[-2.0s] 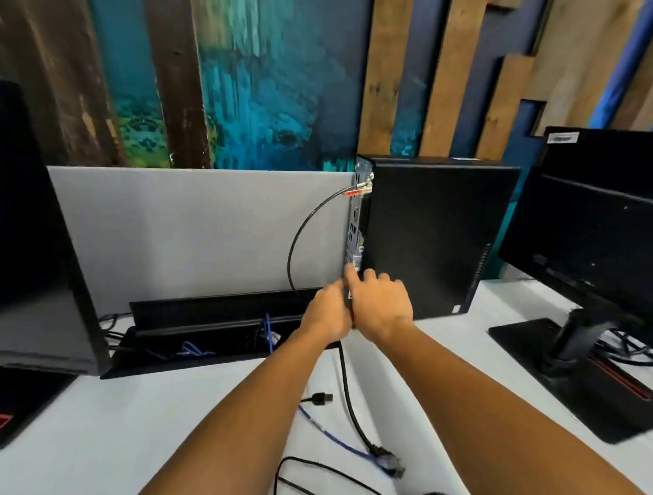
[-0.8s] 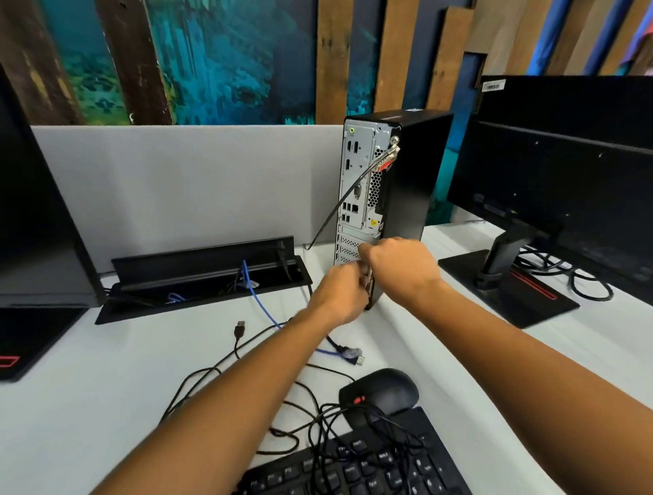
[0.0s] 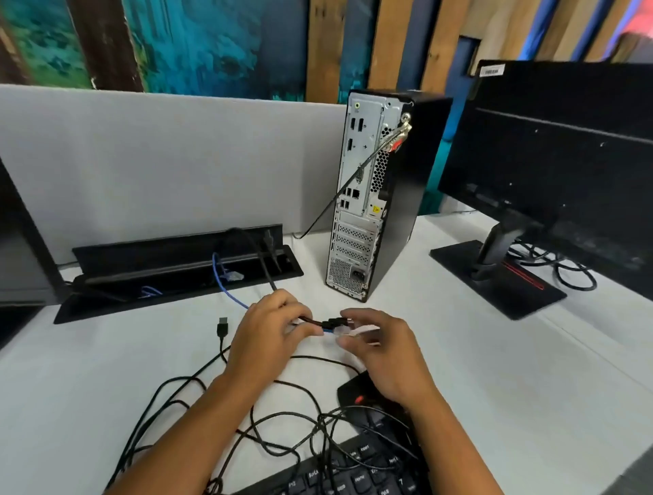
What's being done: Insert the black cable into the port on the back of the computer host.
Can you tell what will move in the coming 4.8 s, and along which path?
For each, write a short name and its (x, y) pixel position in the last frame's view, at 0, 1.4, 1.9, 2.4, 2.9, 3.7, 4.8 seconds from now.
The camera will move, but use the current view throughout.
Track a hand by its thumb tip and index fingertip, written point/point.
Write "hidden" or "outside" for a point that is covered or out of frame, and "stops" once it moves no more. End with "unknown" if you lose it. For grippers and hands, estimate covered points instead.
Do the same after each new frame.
thick black display cable: (276, 291) (298, 158) (245, 185) (242, 173) (248, 169) (334, 140) (346, 132)
left hand: (320, 324)/(315, 320) (314, 132)/(325, 136) (342, 145)/(343, 137) (337, 138)/(340, 124) (345, 131)/(343, 130) (332, 113)/(331, 154) (351, 110)/(336, 145)
right hand: (339, 338)/(338, 317) (360, 134)/(351, 95) (372, 122)/(386, 79) (377, 125)/(386, 94) stops

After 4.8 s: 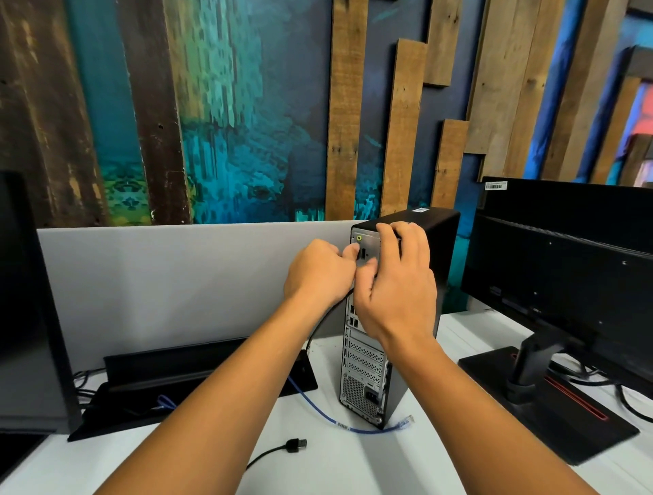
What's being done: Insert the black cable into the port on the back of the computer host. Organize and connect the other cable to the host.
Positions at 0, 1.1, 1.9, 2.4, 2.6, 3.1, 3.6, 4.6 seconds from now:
thick black display cable: (353, 255) (315, 305) stops
thin black mouse cable: hidden outside outside (338, 484) (348, 476) (358, 469) (341, 439) outside
left hand: (353, 243)/(338, 277) (280, 465)/(280, 453) outside (290, 383)/(289, 391) (253, 369)/(257, 376) (322, 413)/(333, 391) (274, 381)/(253, 371) (349, 398)/(337, 405)
right hand: (372, 260)/(384, 229) outside (464, 396)/(459, 383) outside/(322, 444) (400, 494)/(360, 445) (370, 434)/(374, 431) (396, 414)/(411, 418) (357, 376)/(381, 352)

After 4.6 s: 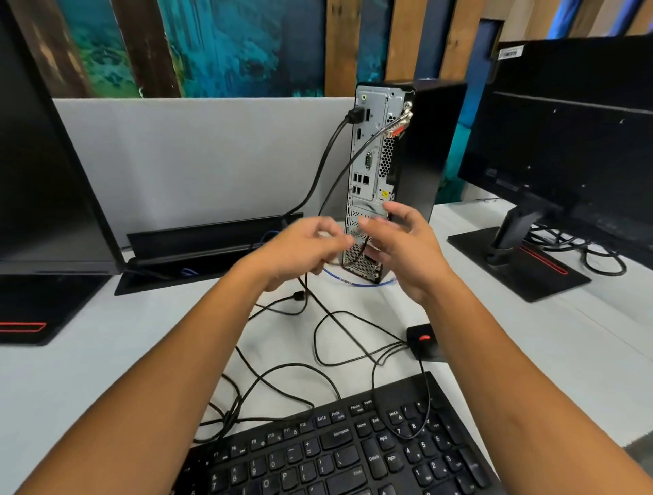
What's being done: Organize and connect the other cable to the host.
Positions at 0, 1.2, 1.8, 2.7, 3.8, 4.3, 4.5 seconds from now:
thin black mouse cable: (342, 322) (374, 281) (353, 283) (348, 283) (358, 298) (371, 300) (373, 297)
left hand: (354, 238)/(344, 243) (310, 277)/(292, 289) (317, 232)/(317, 248) (279, 263)/(279, 232) (292, 271)/(270, 221) (351, 224)/(346, 238) (306, 217)/(304, 236)
right hand: (361, 221)/(382, 207) (460, 244)/(450, 248) (335, 258)/(340, 279) (348, 251)/(346, 259) (369, 244)/(362, 247) (378, 243)/(372, 244) (410, 251)/(401, 249)

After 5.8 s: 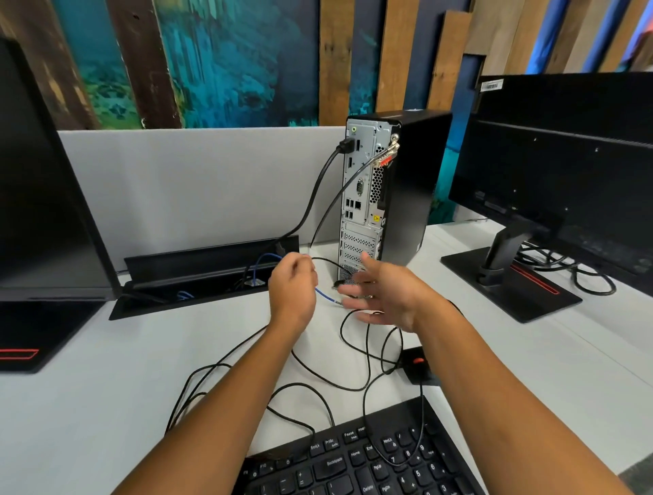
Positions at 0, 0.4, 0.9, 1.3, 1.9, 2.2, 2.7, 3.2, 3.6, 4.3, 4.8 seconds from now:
thin black mouse cable: (367, 342) (364, 333) (365, 329) (374, 334) (377, 318) (385, 316) (390, 315) (365, 331) (365, 331) (445, 308) (394, 334)
black keyboard USB cable: (273, 398) (273, 398) (273, 398) (273, 398) (273, 398) (273, 398) (273, 398) (273, 398) (251, 401) (250, 377) (281, 353)
left hand: (304, 263)/(312, 274) (325, 274)/(325, 292) (359, 234)/(354, 234) (335, 222)/(340, 225) (341, 206)/(345, 219) (345, 206)/(349, 220) (345, 206)/(353, 221) (332, 244)/(344, 234) (297, 311)/(295, 301) (303, 287)/(306, 297) (322, 223)/(329, 239)
right hand: (360, 254)/(350, 280) (361, 268)/(351, 262) (341, 279)/(328, 273) (389, 185)/(389, 146) (378, 192)/(382, 155) (377, 188)/(381, 159) (374, 186)/(381, 161) (350, 227)/(376, 159) (303, 328)/(287, 314) (387, 333)/(379, 331) (373, 238)/(369, 218)

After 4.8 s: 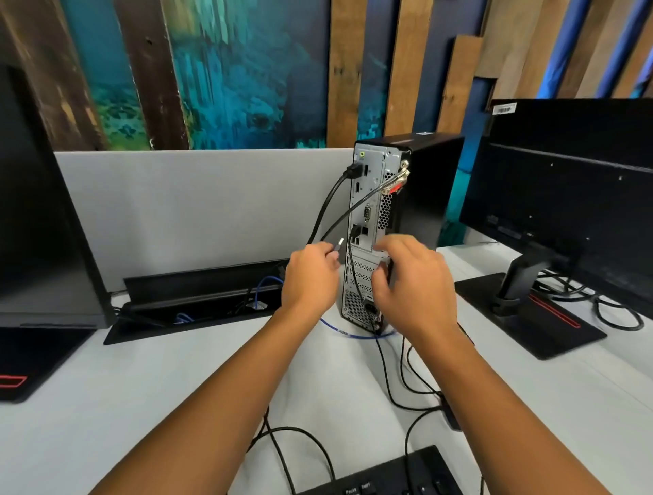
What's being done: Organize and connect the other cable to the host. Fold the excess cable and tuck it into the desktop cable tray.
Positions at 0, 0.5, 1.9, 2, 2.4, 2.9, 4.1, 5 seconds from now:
black keyboard USB cable: (270, 429) (281, 418) (287, 405) (288, 404) (260, 339) (281, 396) (247, 392) (252, 411)
left hand: (327, 249)/(333, 266) (338, 231)/(340, 246) (346, 241)/(341, 234) (342, 235)/(339, 230) (346, 236)/(347, 230) (344, 236)/(350, 229) (350, 341)/(343, 298) (251, 345)/(254, 332)
right hand: (380, 268)/(377, 246) (378, 255)/(377, 199) (379, 257)/(379, 205) (380, 257)/(378, 204) (381, 257)/(378, 205) (377, 259)/(379, 205) (361, 373)/(362, 335) (266, 367)/(271, 341)

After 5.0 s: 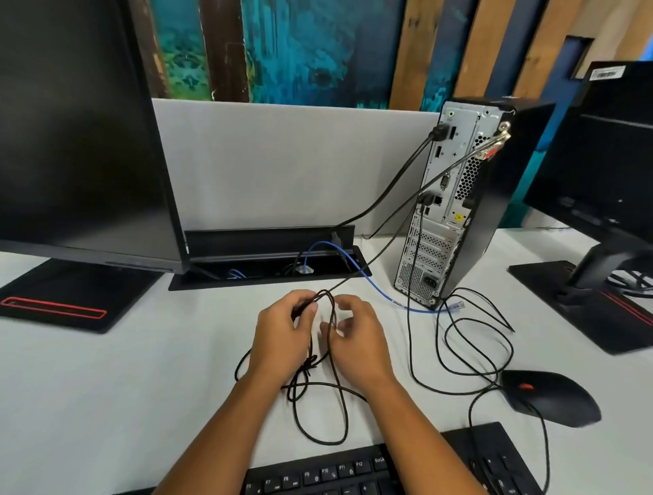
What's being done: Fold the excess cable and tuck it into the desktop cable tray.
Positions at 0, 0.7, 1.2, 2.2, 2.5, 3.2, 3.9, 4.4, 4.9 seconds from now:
black keyboard USB cable: (311, 367) (332, 327) (297, 351) (285, 337) (289, 330) (298, 358) (325, 358) (319, 322) (280, 342)
left hand: (312, 305)/(315, 293) (283, 283)/(290, 286) (215, 289)/(214, 282) (283, 288)/(278, 325) (291, 297)/(277, 328) (263, 279)/(243, 277) (316, 305)/(325, 319) (332, 327)/(334, 360) (268, 273)/(286, 295)
right hand: (325, 328)/(331, 304) (407, 297)/(403, 291) (371, 305)/(367, 307) (314, 286)/(324, 278) (277, 318)/(280, 325) (353, 299)/(344, 303) (362, 288)/(352, 287) (365, 280)/(354, 295) (304, 314)/(287, 377)

